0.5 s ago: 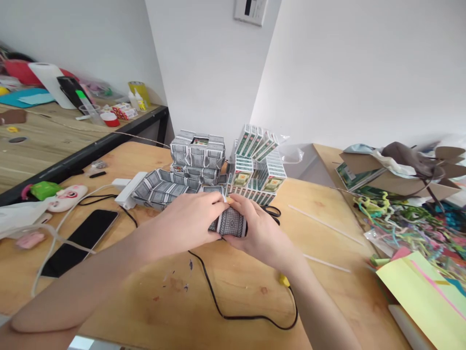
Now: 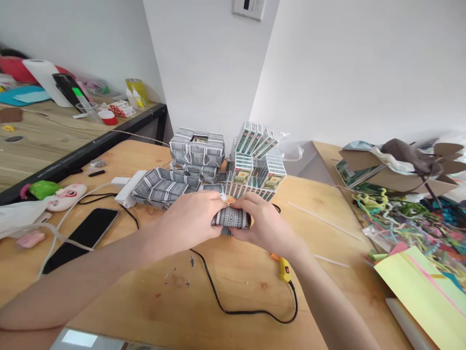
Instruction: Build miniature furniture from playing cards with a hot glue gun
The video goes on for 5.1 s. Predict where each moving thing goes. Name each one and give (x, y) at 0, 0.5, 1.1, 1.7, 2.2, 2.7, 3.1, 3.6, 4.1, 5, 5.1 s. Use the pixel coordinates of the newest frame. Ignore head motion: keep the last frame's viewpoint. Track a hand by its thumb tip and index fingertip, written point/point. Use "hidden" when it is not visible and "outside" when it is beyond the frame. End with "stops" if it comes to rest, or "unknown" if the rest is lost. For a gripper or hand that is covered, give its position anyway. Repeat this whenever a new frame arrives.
gray patterned playing-card tray: (230, 218) (221, 211) (219, 235) (218, 234) (216, 236) (217, 241) (217, 244) (216, 244) (213, 246) stops
left hand: (217, 223)/(227, 212) (211, 216)/(224, 190) (213, 200)/(220, 195) (209, 195)/(216, 196) (210, 195)/(211, 197) (213, 200)/(217, 201) (215, 202)/(221, 202) (213, 203)/(220, 203) (213, 205)/(218, 208) (211, 206)/(211, 208) (211, 205)/(210, 209)
right hand: (234, 228)/(228, 212) (234, 221)/(230, 194) (239, 198)/(235, 193) (236, 198)/(233, 193) (234, 201)/(230, 195) (232, 204)/(233, 203) (232, 204)/(226, 201) (232, 204)/(223, 203) (224, 209)/(218, 206) (222, 207)/(220, 210) (222, 208)/(220, 210)

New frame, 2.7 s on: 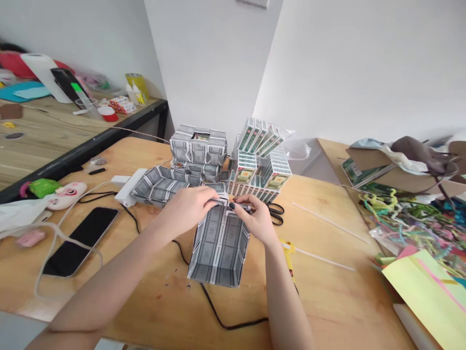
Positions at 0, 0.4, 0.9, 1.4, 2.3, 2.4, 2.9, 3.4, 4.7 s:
gray patterned playing-card tray: (219, 244) (219, 248) (219, 247) (215, 248) (215, 248) (214, 249) (214, 252) stops
left hand: (215, 201)/(219, 202) (217, 203)/(223, 203) (215, 204)/(222, 205) (215, 205)/(220, 209) (213, 206)/(212, 209) (213, 206)/(212, 209) (209, 207)/(213, 204) (213, 209)/(217, 213) (228, 217)/(231, 208)
right hand: (235, 206)/(236, 204) (235, 206)/(228, 202) (234, 205)/(226, 205) (227, 210)/(220, 207) (224, 208)/(222, 211) (225, 208)/(222, 211) (222, 213)/(220, 214) (222, 209)/(219, 210) (239, 219)/(238, 215)

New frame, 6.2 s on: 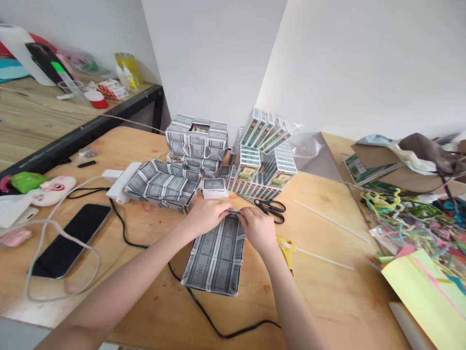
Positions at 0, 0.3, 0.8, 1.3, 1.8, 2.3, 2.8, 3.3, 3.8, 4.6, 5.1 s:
gray patterned playing-card tray: (216, 255) (216, 255) (215, 255) (215, 254) (215, 254) (215, 256) (215, 258) (232, 248) (232, 251) (232, 262) (233, 261)
left hand: (227, 212)/(231, 210) (228, 213)/(232, 213) (228, 214)/(233, 213) (229, 212)/(233, 214) (227, 213)/(233, 204) (226, 213)/(230, 211) (229, 215)/(230, 217) (224, 209)/(235, 208) (222, 218)/(235, 208) (218, 207)/(231, 202) (215, 201)/(231, 199)
right hand: (240, 214)/(240, 216) (239, 215)/(239, 217) (240, 216)/(239, 216) (240, 214)/(236, 214) (242, 215)/(239, 210) (240, 218)/(241, 208) (240, 218)/(238, 218) (243, 221)/(248, 202) (238, 227)/(242, 200) (246, 212)/(243, 198) (247, 211)/(242, 201)

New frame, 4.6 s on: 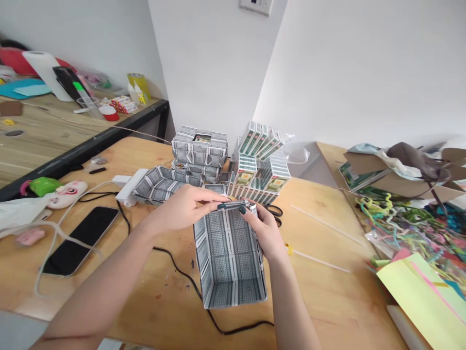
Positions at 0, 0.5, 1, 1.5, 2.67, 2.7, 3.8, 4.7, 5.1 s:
gray patterned playing-card tray: (230, 255) (231, 254) (232, 255) (233, 251) (229, 257) (229, 259) (240, 222) (240, 221) (234, 223)
yellow hot glue gun: hidden hidden hidden hidden hidden hidden (286, 253) (311, 240) (253, 202)
left hand: (218, 205)/(230, 201) (216, 201)/(230, 199) (217, 203)/(232, 202) (222, 208)/(232, 207) (218, 222)/(212, 216) (219, 222)/(212, 216) (216, 212)/(207, 217) (213, 210)/(206, 216) (213, 211)/(207, 217)
right hand: (243, 210)/(241, 199) (244, 209)/(240, 202) (244, 207)/(239, 203) (239, 209)/(239, 202) (230, 215)/(233, 199) (231, 215)/(234, 199) (278, 257)/(292, 262) (295, 245)/(299, 246) (244, 215)/(255, 206)

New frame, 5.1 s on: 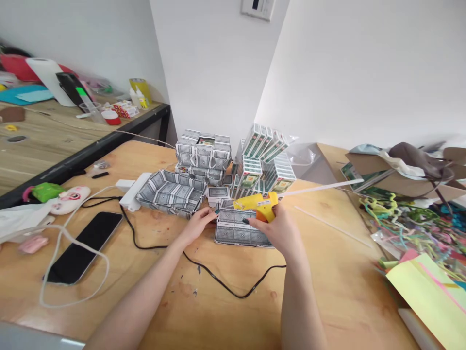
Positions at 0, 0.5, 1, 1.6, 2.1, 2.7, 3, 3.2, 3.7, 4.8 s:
gray patterned playing-card tray: (240, 227) (236, 229) (234, 230) (234, 230) (249, 234) (245, 217) (235, 214) (227, 205) (220, 214) (224, 217)
yellow hot glue gun: (259, 204) (243, 209) (241, 210) (242, 210) (273, 206) (286, 253) (288, 272) (256, 271) (254, 258) (255, 256)
left hand: (218, 214)/(212, 220) (217, 214)/(216, 219) (217, 214)/(215, 219) (218, 215)/(212, 220) (225, 222)/(227, 212) (216, 218)/(224, 216) (203, 223)/(210, 212) (199, 226)/(204, 224) (207, 240)/(210, 237) (216, 242)/(217, 237)
right hand: (251, 218)/(262, 208) (246, 219)/(249, 216) (241, 219)/(247, 215) (247, 220)/(250, 218) (268, 217)/(275, 224) (266, 256)/(264, 256) (266, 275)/(260, 278) (242, 281)/(236, 282) (246, 268)/(242, 265) (247, 265)/(247, 268)

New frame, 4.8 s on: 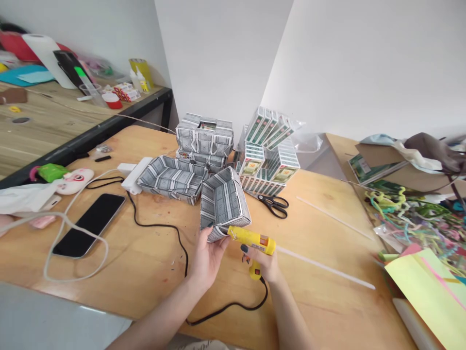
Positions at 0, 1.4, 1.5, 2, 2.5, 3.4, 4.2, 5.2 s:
yellow hot glue gun: (252, 241) (251, 242) (250, 242) (253, 242) (254, 242) (263, 243) (290, 235) (286, 238)
left hand: (214, 226)/(215, 222) (213, 227)/(216, 224) (214, 227)/(216, 224) (215, 226)/(217, 223) (214, 225)/(216, 222) (215, 224)/(213, 217) (218, 225)/(212, 217) (221, 228)/(206, 216)
right hand: (244, 249)/(244, 252) (241, 249)/(241, 255) (240, 250)/(241, 256) (241, 251)/(242, 255) (242, 251)/(245, 258) (253, 253)/(254, 257) (284, 232)/(284, 236) (239, 229)/(234, 236)

